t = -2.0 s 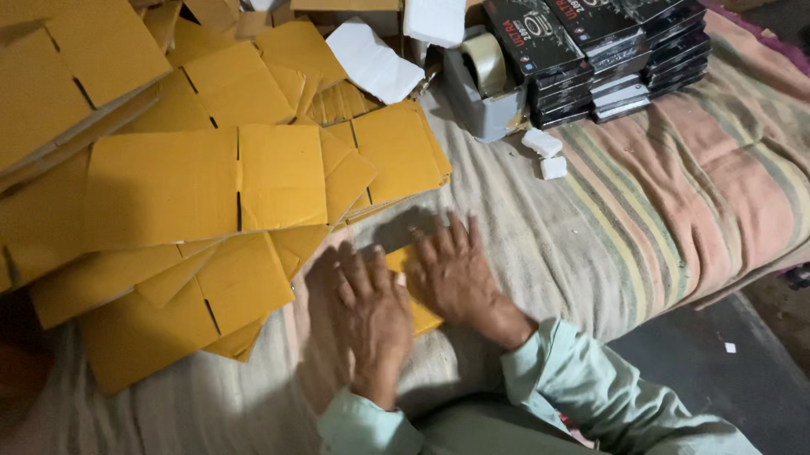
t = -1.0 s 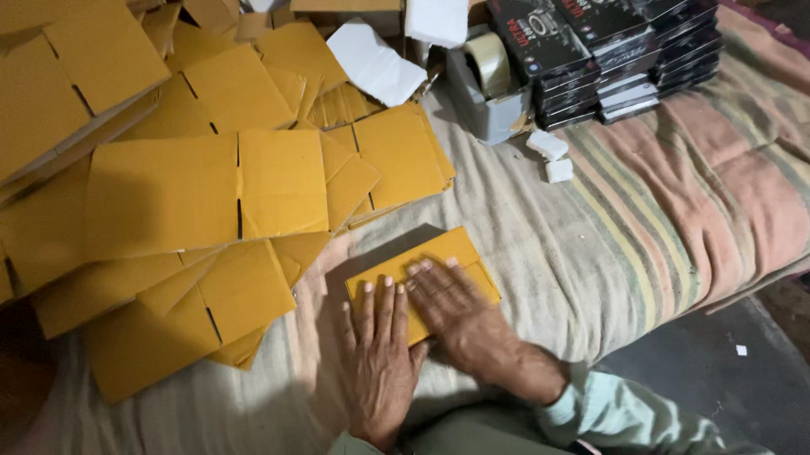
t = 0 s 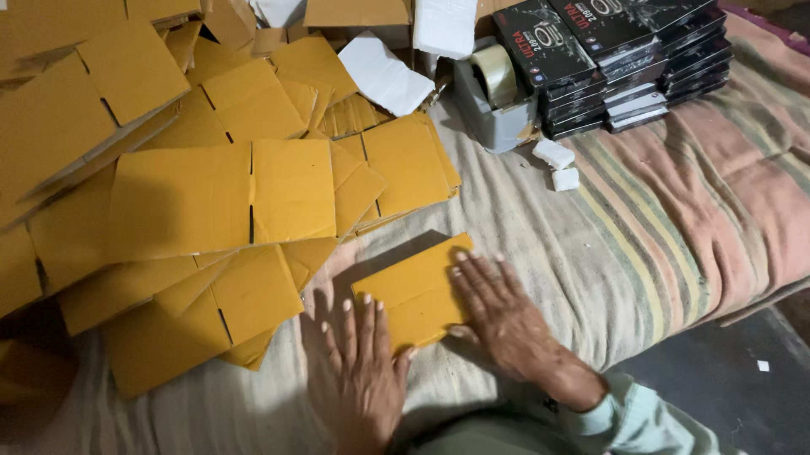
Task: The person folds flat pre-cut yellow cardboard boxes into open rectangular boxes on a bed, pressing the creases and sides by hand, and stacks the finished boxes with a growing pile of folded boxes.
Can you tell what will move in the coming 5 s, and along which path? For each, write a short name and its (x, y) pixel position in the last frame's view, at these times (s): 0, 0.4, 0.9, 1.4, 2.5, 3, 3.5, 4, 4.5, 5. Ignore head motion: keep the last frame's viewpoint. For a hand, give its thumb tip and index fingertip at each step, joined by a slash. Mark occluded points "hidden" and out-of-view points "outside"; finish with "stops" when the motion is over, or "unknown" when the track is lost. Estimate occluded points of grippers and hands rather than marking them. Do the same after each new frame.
yellow cardboard box: (418, 296) (413, 299) (410, 304) (406, 308) (415, 307) (422, 301) (421, 304) (408, 299) (411, 289) (415, 280)
left hand: (411, 349)/(376, 303) (376, 323)/(349, 292) (373, 311)/(344, 281) (364, 303)/(338, 277) (380, 264)/(371, 266) (395, 318)/(360, 294) (370, 317)/(331, 276) (355, 358)/(353, 298) (403, 347)/(370, 295) (350, 354)/(317, 306)
right hand: (451, 326)/(457, 267) (444, 284)/(454, 237) (434, 268)/(444, 223) (424, 269)/(430, 227) (413, 258)/(429, 254) (454, 287)/(478, 246) (472, 287)/(459, 240) (469, 323)/(460, 253) (491, 298)/(472, 265) (335, 337)/(335, 277)

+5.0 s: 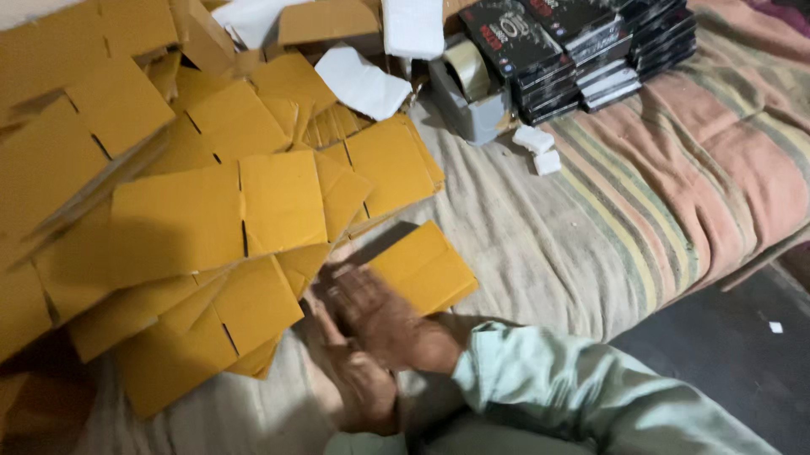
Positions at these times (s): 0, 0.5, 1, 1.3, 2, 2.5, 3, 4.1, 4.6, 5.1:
yellow cardboard box: (413, 276) (396, 294) (397, 296) (408, 293) (402, 312) (399, 313) (396, 302) (401, 307) (403, 303) (405, 301)
left hand: (354, 352)/(319, 309) (353, 347)/(332, 311) (355, 329)/(339, 304) (388, 271)/(367, 259) (363, 287)/(348, 290) (368, 275)/(360, 273) (381, 307)/(350, 278) (371, 301)/(347, 276) (367, 309)/(339, 283) (365, 307)/(337, 284)
right hand: (341, 339)/(335, 281) (407, 249)/(425, 208) (349, 289)/(355, 278) (406, 251)/(419, 238) (408, 270)/(420, 249) (400, 264)/(415, 253) (406, 297)/(404, 254) (411, 279)/(412, 233) (426, 259)/(432, 209) (427, 257)/(431, 211)

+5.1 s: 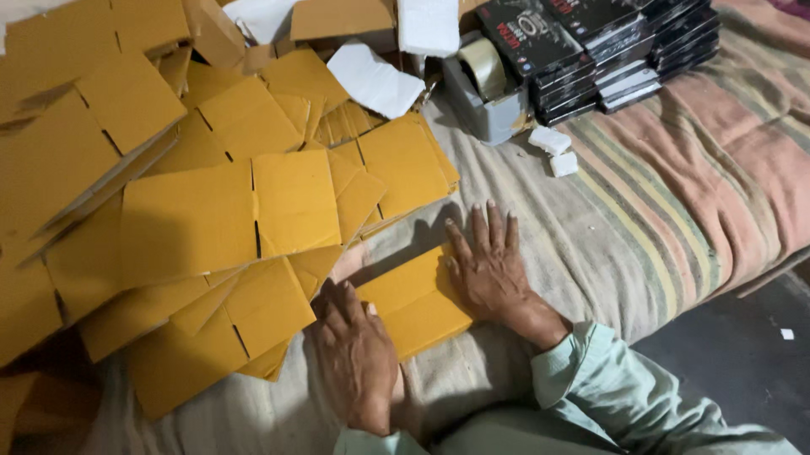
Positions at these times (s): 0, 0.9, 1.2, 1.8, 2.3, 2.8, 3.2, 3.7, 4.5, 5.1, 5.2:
yellow cardboard box: (415, 303) (416, 306) (417, 302) (434, 316) hidden hidden hidden hidden hidden hidden hidden
yellow cardboard box: (232, 215) (232, 215) (232, 215) (232, 215) (232, 215) (236, 214) (356, 258) (405, 303) (409, 312) (405, 294) (401, 296)
left hand: (374, 309)/(346, 285) (425, 364)/(397, 293) (426, 354)/(369, 303) (373, 334)/(363, 311) (362, 307)/(361, 288) (385, 321)/(392, 301) (326, 348)/(331, 297) (319, 359)/(297, 320) (308, 364)/(314, 279) (389, 357)/(360, 303) (382, 334)/(361, 304)
right hand: (438, 259)/(443, 212) (428, 356)/(407, 283) (461, 293)/(467, 246) (490, 297)/(480, 256) (368, 427)/(323, 376) (300, 211)/(284, 164) (470, 230)/(464, 216) (501, 257)/(489, 232) (491, 292)/(472, 244) (453, 297)/(449, 274) (452, 281)/(452, 252)

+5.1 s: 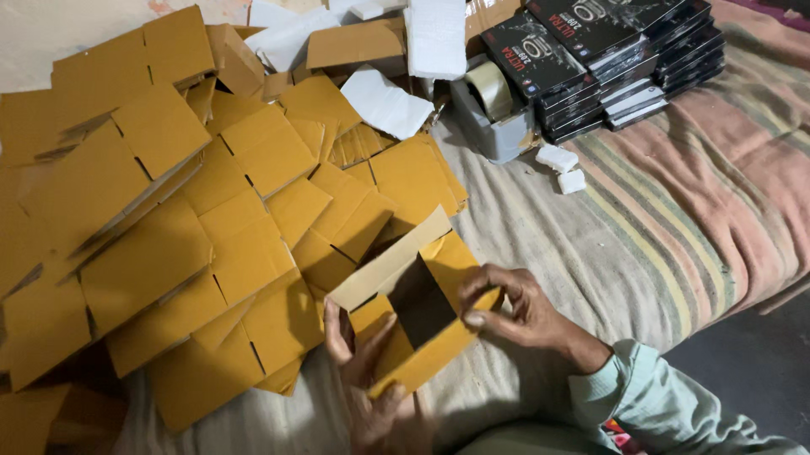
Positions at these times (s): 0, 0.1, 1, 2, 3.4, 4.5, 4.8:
left hand: (400, 372)/(372, 319) (393, 350)/(373, 319) (359, 339)/(340, 307) (394, 305)/(382, 276) (385, 292)/(375, 275) (437, 350)/(400, 298) (434, 349)/(378, 313)
right hand: (464, 313)/(459, 290) (462, 297)/(463, 268) (392, 329)/(383, 278) (393, 303)/(384, 265) (409, 282)/(412, 248) (441, 343)/(410, 287) (443, 326)/(439, 260)

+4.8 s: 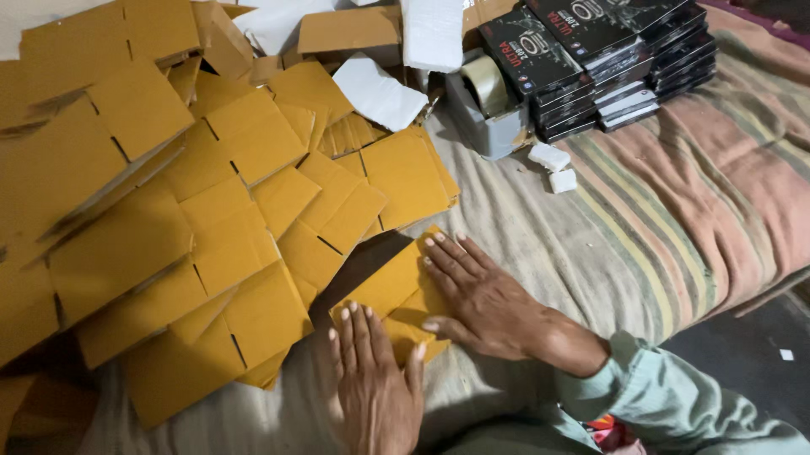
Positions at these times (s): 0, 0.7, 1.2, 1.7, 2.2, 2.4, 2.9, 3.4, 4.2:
yellow cardboard box: (402, 303) (399, 309) (395, 310) (404, 305) (400, 310) (414, 308) (428, 333) (449, 341) (455, 348)
left hand: (420, 345)/(365, 307) (363, 307)/(331, 283) (360, 319)/(328, 292) (361, 320)/(331, 293) (380, 296)/(360, 277) (394, 291)/(369, 277) (396, 353)/(350, 317) (438, 423)/(352, 357) (434, 418)/(427, 382)
right hand: (429, 322)/(428, 255) (407, 266)/(405, 224) (412, 265)/(408, 218) (422, 258)/(422, 214) (398, 275)/(404, 239) (411, 254)/(426, 235) (454, 307)/(456, 247) (526, 364)/(504, 275) (531, 391)/(520, 286)

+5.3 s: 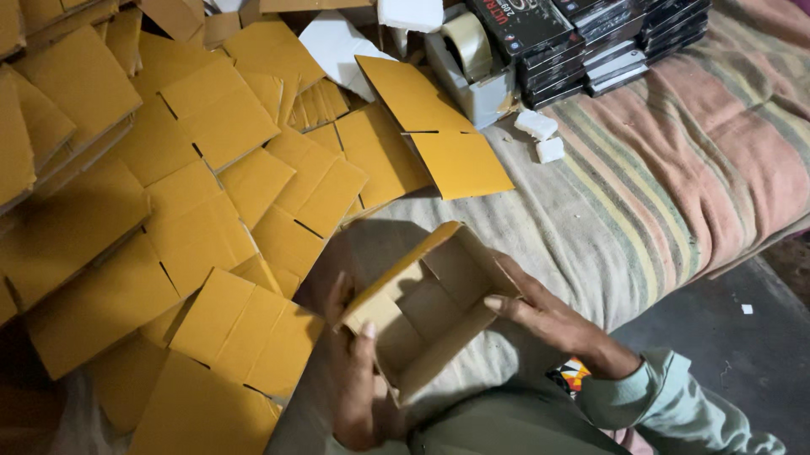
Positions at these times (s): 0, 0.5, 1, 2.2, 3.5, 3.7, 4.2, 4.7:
yellow cardboard box: (430, 311) (421, 295) (426, 301) (410, 313) (409, 310) (416, 305) stops
left hand: (371, 324)/(345, 281) (378, 271)/(357, 246) (339, 336)/(354, 285) (364, 335)/(347, 291) (365, 279)/(355, 275) (388, 276)/(381, 277) (451, 363)/(380, 280) (422, 355)/(366, 291)
right hand: (493, 302)/(485, 249) (459, 268)/(456, 218) (502, 246)/(457, 240) (425, 269)/(427, 228) (413, 258)/(428, 243) (394, 281)/(403, 261) (415, 372)/(402, 274) (461, 340)/(439, 245)

